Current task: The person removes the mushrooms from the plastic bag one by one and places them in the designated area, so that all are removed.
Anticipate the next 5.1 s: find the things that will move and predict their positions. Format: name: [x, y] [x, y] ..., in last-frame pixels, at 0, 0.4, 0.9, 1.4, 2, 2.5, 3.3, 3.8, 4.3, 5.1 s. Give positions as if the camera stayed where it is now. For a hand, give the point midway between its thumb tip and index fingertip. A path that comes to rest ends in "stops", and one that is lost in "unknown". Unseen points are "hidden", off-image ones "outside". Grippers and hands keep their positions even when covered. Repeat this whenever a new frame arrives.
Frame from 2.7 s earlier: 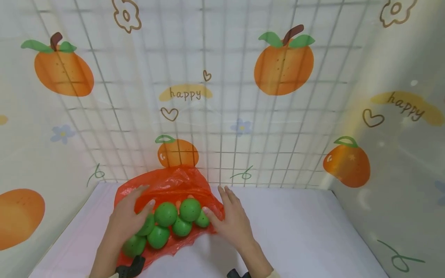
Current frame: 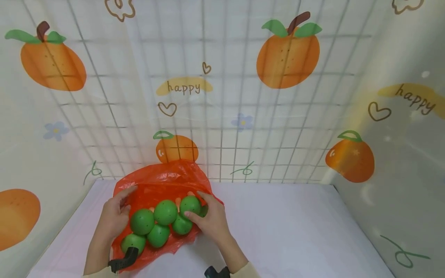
green-capped toy mushroom: [190, 206] [190, 206] [190, 206] [190, 204] [196, 199] [207, 191] [239, 178] [251, 179] [252, 183] [248, 190]
right hand: [207, 198] [206, 200] [206, 201] [207, 199] [214, 193] [225, 185] [257, 175] [268, 176] [268, 180] [265, 187]

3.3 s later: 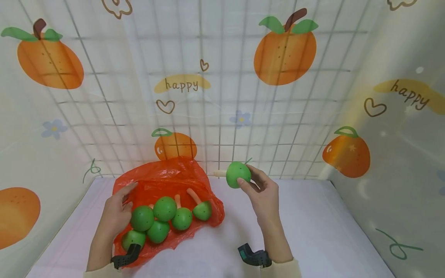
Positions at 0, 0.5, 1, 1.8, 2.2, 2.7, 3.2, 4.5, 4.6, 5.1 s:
green-capped toy mushroom: [237, 175] [249, 176] [249, 180] [246, 187] [247, 189] [256, 192] [260, 195] [263, 201] stops
right hand: [255, 171] [266, 173] [266, 176] [263, 183] [264, 185] [274, 189] [280, 193] [282, 196] [282, 195] [284, 192]

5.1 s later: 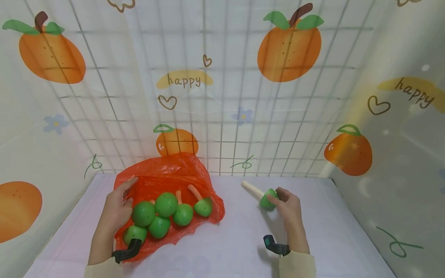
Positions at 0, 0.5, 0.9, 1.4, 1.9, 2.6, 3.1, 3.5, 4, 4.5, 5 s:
right hand: [285, 190] [283, 181] [273, 174] [252, 173] [230, 179] [208, 188] [197, 194] [192, 198] [187, 199] stops

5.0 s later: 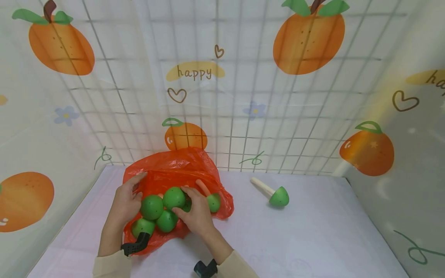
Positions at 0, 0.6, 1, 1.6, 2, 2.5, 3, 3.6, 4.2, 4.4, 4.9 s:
green-capped toy mushroom: [175, 198] [177, 194] [184, 185] [224, 166] [252, 160] [281, 162] [290, 169] [292, 175] [295, 180] [297, 181] [299, 185]
right hand: [193, 194] [196, 190] [205, 182] [243, 165] [271, 160] [298, 162] [307, 169] [310, 174] [312, 179] [315, 180] [318, 184]

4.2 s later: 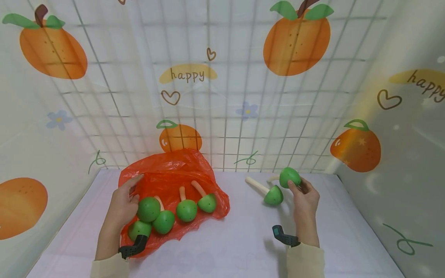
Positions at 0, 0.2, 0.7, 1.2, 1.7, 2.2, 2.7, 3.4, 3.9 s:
green-capped toy mushroom: [288, 178] [290, 179] [292, 183] [292, 189] [291, 191] [291, 192] stops
right hand: [305, 176] [307, 178] [310, 181] [308, 185] [307, 186] [308, 188] [307, 186] [312, 178] [301, 167]

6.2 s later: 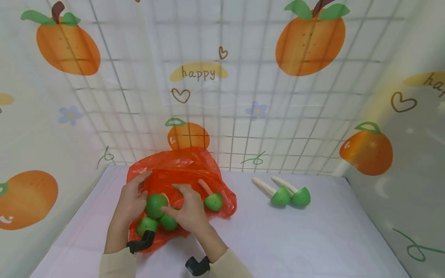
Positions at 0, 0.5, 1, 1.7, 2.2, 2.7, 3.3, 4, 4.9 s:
green-capped toy mushroom: [156, 206] [156, 206] [156, 205] [158, 204] [162, 198] [170, 191] [201, 173] [243, 165] [252, 172]
right hand: [183, 193] [175, 199] [173, 200] [175, 199] [179, 194] [189, 186] [219, 171] [258, 163] [268, 170]

